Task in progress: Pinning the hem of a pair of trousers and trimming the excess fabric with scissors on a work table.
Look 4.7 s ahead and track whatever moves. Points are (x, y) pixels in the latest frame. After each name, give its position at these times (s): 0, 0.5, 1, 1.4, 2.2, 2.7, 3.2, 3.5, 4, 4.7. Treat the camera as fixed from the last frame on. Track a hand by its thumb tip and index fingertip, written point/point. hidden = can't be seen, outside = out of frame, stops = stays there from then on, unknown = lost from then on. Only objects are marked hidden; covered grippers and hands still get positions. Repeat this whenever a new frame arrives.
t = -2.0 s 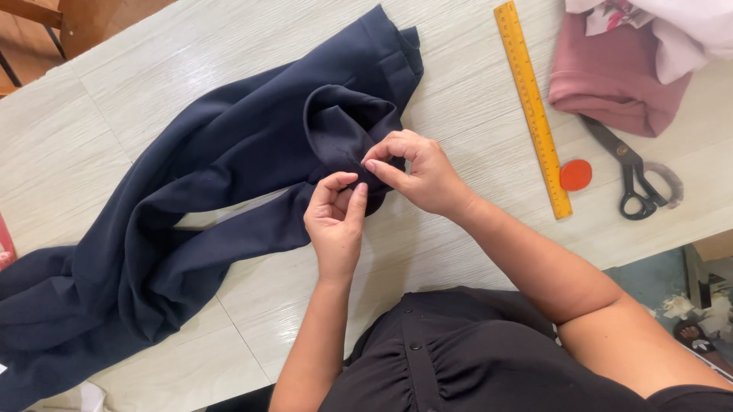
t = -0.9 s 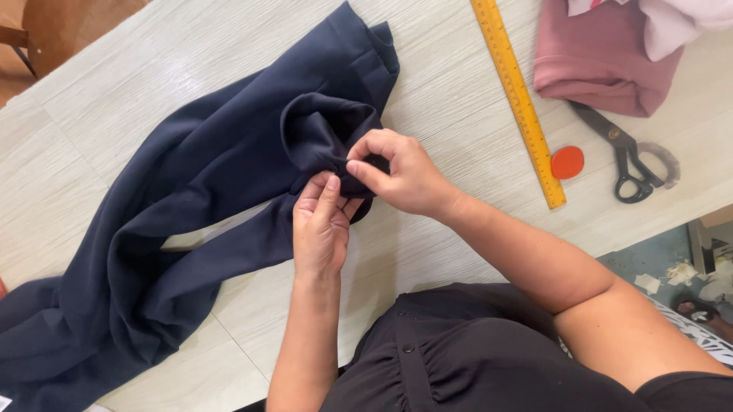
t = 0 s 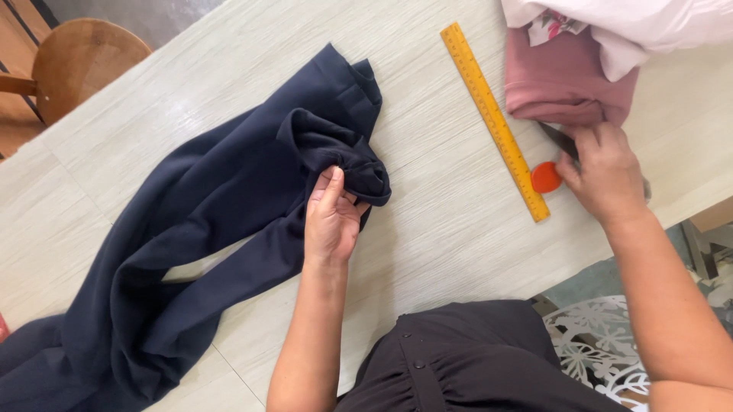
black tailor's scissors: (576, 151) (442, 197) (437, 190) (435, 194) (432, 196) (399, 197) (398, 193) (402, 184) (449, 202) (418, 186)
left hand: (339, 172)/(340, 169) (340, 175)/(342, 174) (340, 176)/(341, 174) (340, 176)/(342, 175) (339, 176)/(341, 175) (340, 201)/(340, 201) (337, 203)/(339, 207) (345, 191)/(347, 194) (347, 184)/(346, 182) (340, 184)/(325, 182)
right hand: (567, 155)/(575, 133) (381, 182)/(392, 185) (371, 182)/(388, 188) (369, 184)/(386, 190) (369, 184)/(385, 192) (362, 194)/(357, 188) (356, 188)/(358, 189) (365, 172)/(368, 172) (385, 182)/(384, 188) (382, 168)/(381, 162)

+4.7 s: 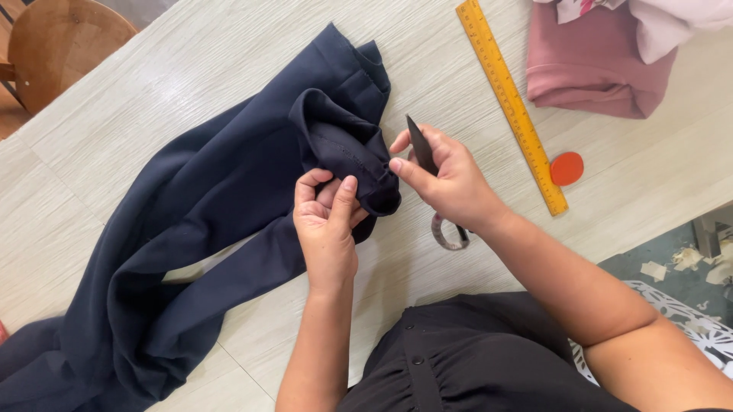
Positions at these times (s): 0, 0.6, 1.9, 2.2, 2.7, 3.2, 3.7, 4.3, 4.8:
navy blue trousers: (198, 235) (209, 228) (214, 224) (214, 221) (219, 218) (226, 209) (221, 203) (219, 231) (199, 236)
black tailor's scissors: (435, 185) (448, 188) (455, 205) (461, 209) (467, 209) (470, 209) (464, 199) (465, 197) (436, 176)
left hand: (346, 180)/(330, 177) (374, 164)/(370, 153) (401, 184)/(402, 186) (396, 184)/(401, 183) (413, 187)/(414, 188) (407, 182)/(407, 178) (409, 172)/(412, 172) (367, 174)/(343, 170) (286, 140)/(262, 157)
right hand: (393, 162)/(392, 156) (414, 150)/(413, 149) (418, 175)/(418, 176) (427, 171)/(425, 176) (427, 186)/(426, 184) (432, 190)/(429, 186) (426, 180)/(426, 180) (428, 188)/(421, 184) (392, 168)/(391, 163)

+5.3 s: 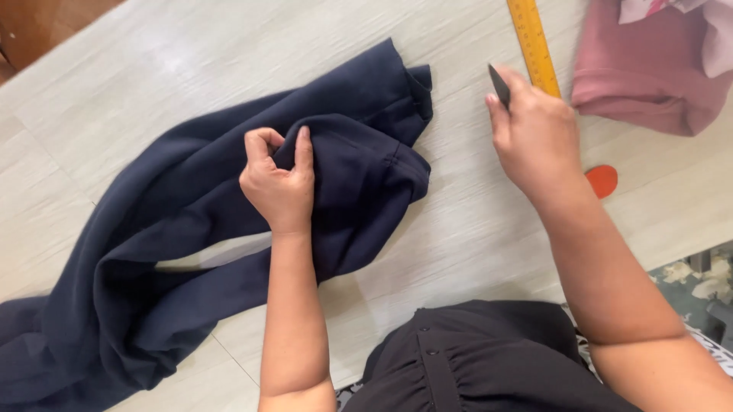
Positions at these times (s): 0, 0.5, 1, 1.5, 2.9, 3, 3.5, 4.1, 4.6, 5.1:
black tailor's scissors: (511, 105) (529, 121) (529, 121) (529, 121) (529, 121) (529, 121) (529, 121) (529, 121) (523, 121) (488, 165)
left hand: (300, 127)/(281, 147) (293, 130)/(274, 127) (302, 123)/(278, 104) (358, 140)/(350, 136) (383, 163)/(371, 150) (384, 162)/(372, 150) (384, 165)/(374, 158) (389, 164)/(377, 165) (373, 157)/(380, 162) (371, 154)/(377, 156)
right hand: (490, 96)/(490, 67) (405, 136)/(408, 108) (376, 153)/(373, 141) (382, 150)/(381, 151) (381, 153)/(395, 156) (381, 151)/(395, 157) (450, 87)/(449, 96) (400, 146)/(409, 153) (532, 165)/(550, 140) (496, 219)/(515, 191)

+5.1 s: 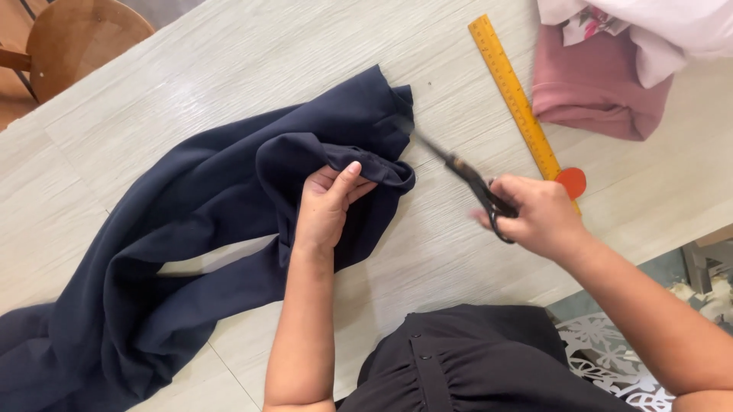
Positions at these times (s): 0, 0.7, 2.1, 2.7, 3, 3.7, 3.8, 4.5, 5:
navy blue trousers: (200, 224) (203, 223) (205, 221) (206, 221) (206, 220) (209, 221) (207, 221) (175, 234) (186, 238)
black tailor's scissors: (465, 172) (441, 184) (444, 182) (448, 174) (446, 178) (501, 130) stops
left hand: (359, 163)/(365, 165) (358, 162)/(364, 166) (361, 164)/(365, 168) (366, 168)/(369, 170) (365, 167)/(367, 168) (364, 184)/(369, 186) (371, 192)/(373, 197) (300, 222)/(324, 233) (287, 218)/(312, 229)
right hand: (477, 223)/(493, 197) (445, 231)/(472, 201) (449, 233)/(476, 200) (461, 220)/(486, 190) (456, 222)/(479, 203) (486, 176)/(500, 153) (425, 194)/(430, 167) (346, 221)/(348, 224) (358, 145)/(361, 146)

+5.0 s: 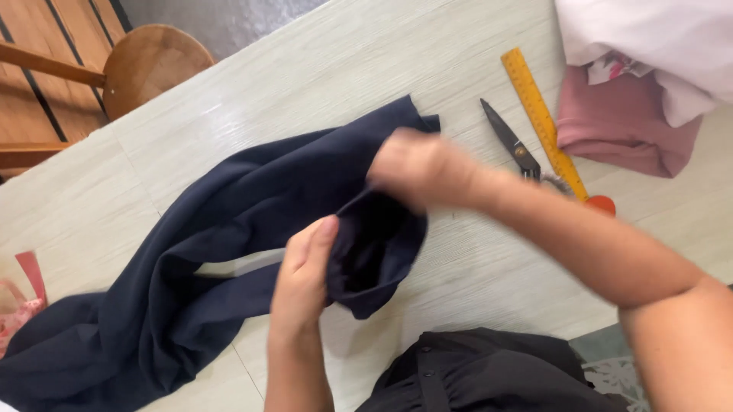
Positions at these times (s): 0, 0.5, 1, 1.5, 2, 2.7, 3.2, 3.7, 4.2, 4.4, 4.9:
navy blue trousers: (229, 235) (234, 232) (249, 230) (255, 224) (253, 222) (254, 221) (253, 220) (257, 214) (260, 219) (252, 222) (249, 228)
left hand: (318, 223)/(340, 236) (351, 252)/(350, 241) (346, 205)/(352, 209) (359, 219)/(373, 246) (359, 217)/(365, 241) (368, 216)/(368, 238) (376, 220)/(377, 241) (346, 234)/(361, 247) (371, 224)/(366, 246) (342, 224)/(330, 241) (345, 229)/(351, 229)
right hand: (390, 160)/(392, 161) (379, 210)/(372, 213) (405, 193)/(400, 195) (415, 232)/(409, 210) (385, 217)/(388, 216) (391, 210)/(400, 221) (420, 204)/(421, 205) (426, 180)/(422, 179) (392, 218)/(391, 226) (410, 195)/(412, 200) (397, 203)/(394, 207)

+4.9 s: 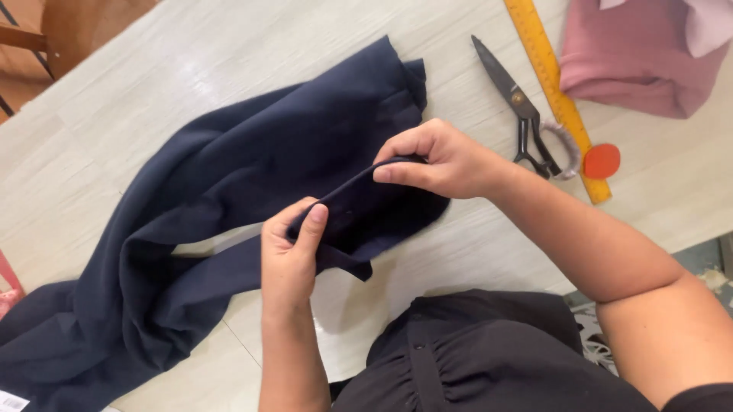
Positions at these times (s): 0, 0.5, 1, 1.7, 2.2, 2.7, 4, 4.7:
left hand: (325, 205)/(331, 205) (348, 199)/(357, 197) (355, 182)/(360, 184) (350, 169)/(355, 192) (286, 175)/(275, 184) (317, 188)/(302, 161) (339, 194)/(359, 217) (363, 203)/(368, 224)
right hand: (379, 173)/(376, 178) (377, 136)/(380, 150) (363, 176)/(369, 171) (578, 30)/(574, 24) (677, 75)/(665, 52) (391, 89)/(395, 68) (389, 206)/(397, 188) (379, 187)/(379, 186)

